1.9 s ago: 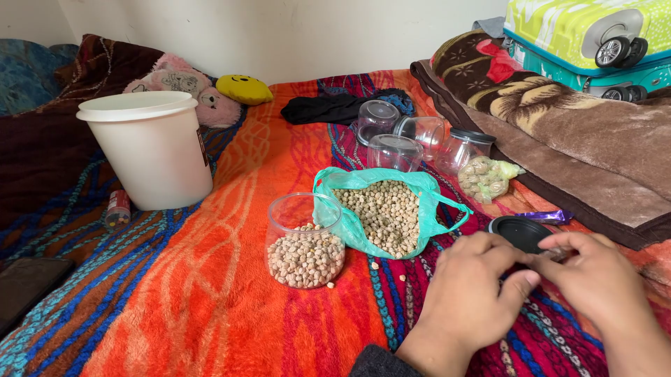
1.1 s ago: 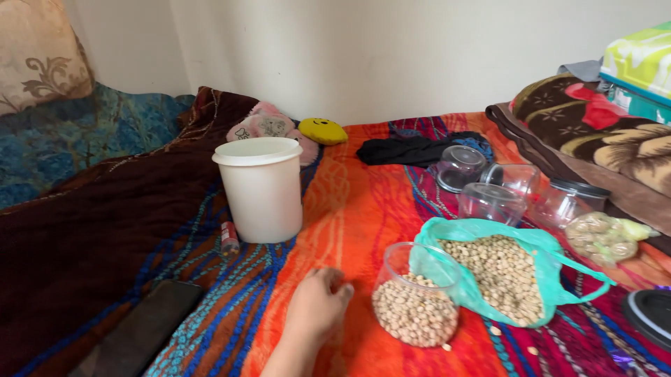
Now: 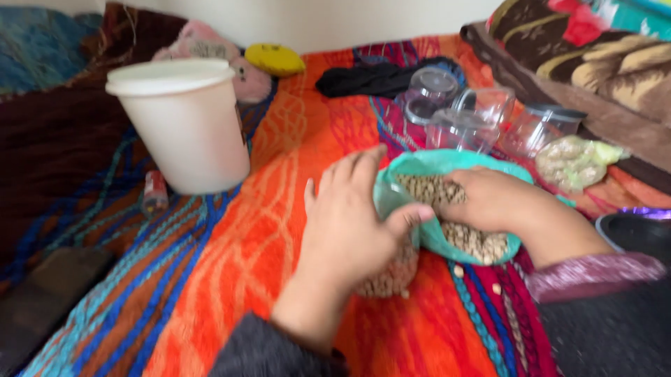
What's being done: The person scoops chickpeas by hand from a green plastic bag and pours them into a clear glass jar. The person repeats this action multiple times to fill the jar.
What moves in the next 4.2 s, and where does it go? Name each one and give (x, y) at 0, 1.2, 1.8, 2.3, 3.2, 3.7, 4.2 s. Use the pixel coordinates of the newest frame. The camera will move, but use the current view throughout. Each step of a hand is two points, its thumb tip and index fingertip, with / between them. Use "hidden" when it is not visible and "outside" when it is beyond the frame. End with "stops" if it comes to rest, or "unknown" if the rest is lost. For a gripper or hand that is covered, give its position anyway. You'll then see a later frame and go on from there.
handful of chickpeas: hidden (424, 152) (391, 170) hidden hidden hidden hidden
handful of chickpeas: hidden hidden hidden hidden (456, 183) (459, 171) (434, 167)
left hand: (432, 211)/(381, 147) (364, 171)/(368, 142) (358, 172)/(354, 138) (353, 174)/(356, 142) (351, 173)/(358, 147) stops
right hand: (433, 212)/(443, 185) (429, 121)/(417, 130) (386, 127)/(369, 151) (387, 147)/(379, 191) (468, 158)/(448, 166) (481, 157)/(463, 153) (467, 127)/(424, 137)

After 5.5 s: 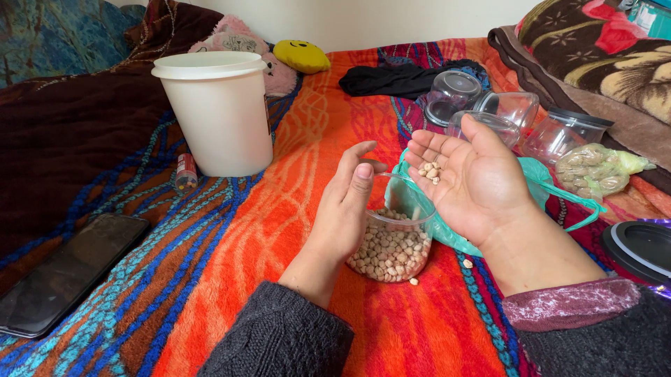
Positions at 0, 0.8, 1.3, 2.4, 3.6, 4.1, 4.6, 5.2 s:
handful of chickpeas: hidden hidden hidden (434, 166) (435, 169) (435, 168) (423, 178) hidden
right hand: (467, 117)/(418, 133) (510, 155)/(514, 171) (495, 162)/(477, 189) (476, 130)/(429, 136) (472, 121)/(421, 132) (472, 120)/(419, 131) (465, 119)/(414, 134) (514, 159)/(505, 157)

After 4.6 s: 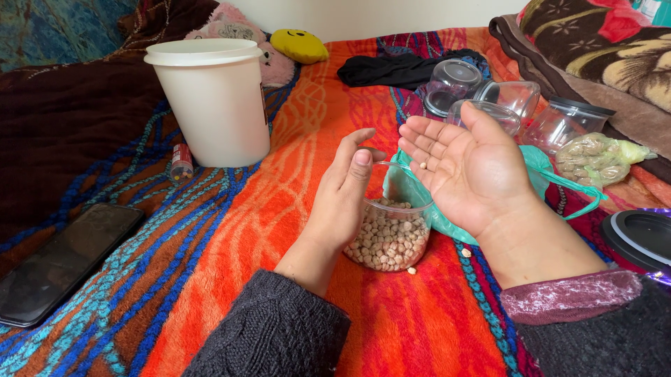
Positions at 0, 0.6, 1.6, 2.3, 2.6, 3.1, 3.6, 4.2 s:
handful of chickpeas: hidden hidden (472, 170) (443, 153) (431, 158) (428, 159) (413, 170) hidden
right hand: (466, 104)/(413, 120) (515, 147)/(506, 146) (504, 168)/(479, 162) (473, 130)/(439, 125) (471, 123)/(429, 122) (472, 111)/(423, 118) (473, 106)/(418, 116) (460, 105)/(431, 124)

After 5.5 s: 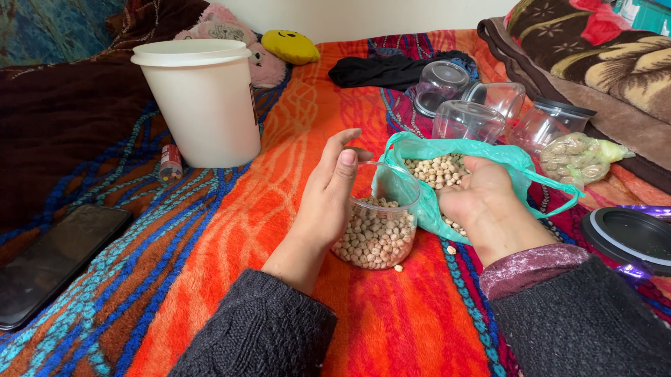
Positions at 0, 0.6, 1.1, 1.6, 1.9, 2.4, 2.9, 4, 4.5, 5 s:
handful of chickpeas: hidden (466, 155) (416, 149) (412, 154) (413, 155) (410, 160) (402, 167) hidden hidden hidden
right hand: (471, 154)/(454, 164) (496, 147)/(472, 136) (466, 116)/(414, 118) (456, 114)/(404, 119) (456, 112)/(404, 118) (455, 110)/(400, 117) (451, 108)/(393, 117) (482, 148)/(475, 167) (489, 155)/(459, 177) (484, 159)/(461, 151)

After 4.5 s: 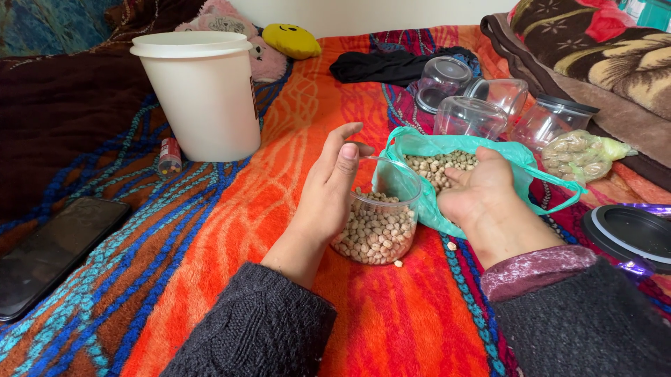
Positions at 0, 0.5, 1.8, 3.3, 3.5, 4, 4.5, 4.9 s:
handful of chickpeas: hidden (458, 162) (404, 154) hidden hidden hidden hidden hidden
handful of chickpeas: hidden hidden hidden hidden hidden hidden (470, 159) (455, 152)
right hand: (490, 151)/(459, 174) (485, 155)/(462, 147) (459, 109)/(393, 123) (489, 146)/(479, 156) (479, 149)/(497, 157) (463, 160)/(466, 171) (487, 153)/(472, 144) (481, 137)/(456, 128)

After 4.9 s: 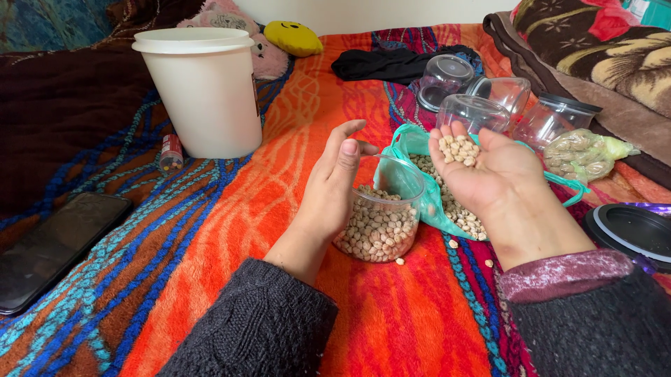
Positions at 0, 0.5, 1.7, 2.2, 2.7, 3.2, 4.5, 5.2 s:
handful of chickpeas: (458, 150) (415, 150) (411, 162) hidden hidden hidden hidden hidden
handful of chickpeas: hidden hidden hidden hidden hidden hidden (474, 162) (415, 131)
left hand: (350, 141)/(362, 125) (352, 140)/(366, 126) (352, 142)/(366, 125) (352, 143)/(367, 125) (353, 141)/(367, 127) (351, 142)/(365, 126) (349, 142)/(361, 126) (327, 135)/(349, 128)
right hand: (484, 134)/(459, 126) (468, 110)/(407, 120) (461, 101)/(395, 115) (439, 104)/(385, 110) (474, 138)/(457, 151) (444, 198)/(470, 211) (489, 150)/(476, 140) (427, 103)/(414, 105)

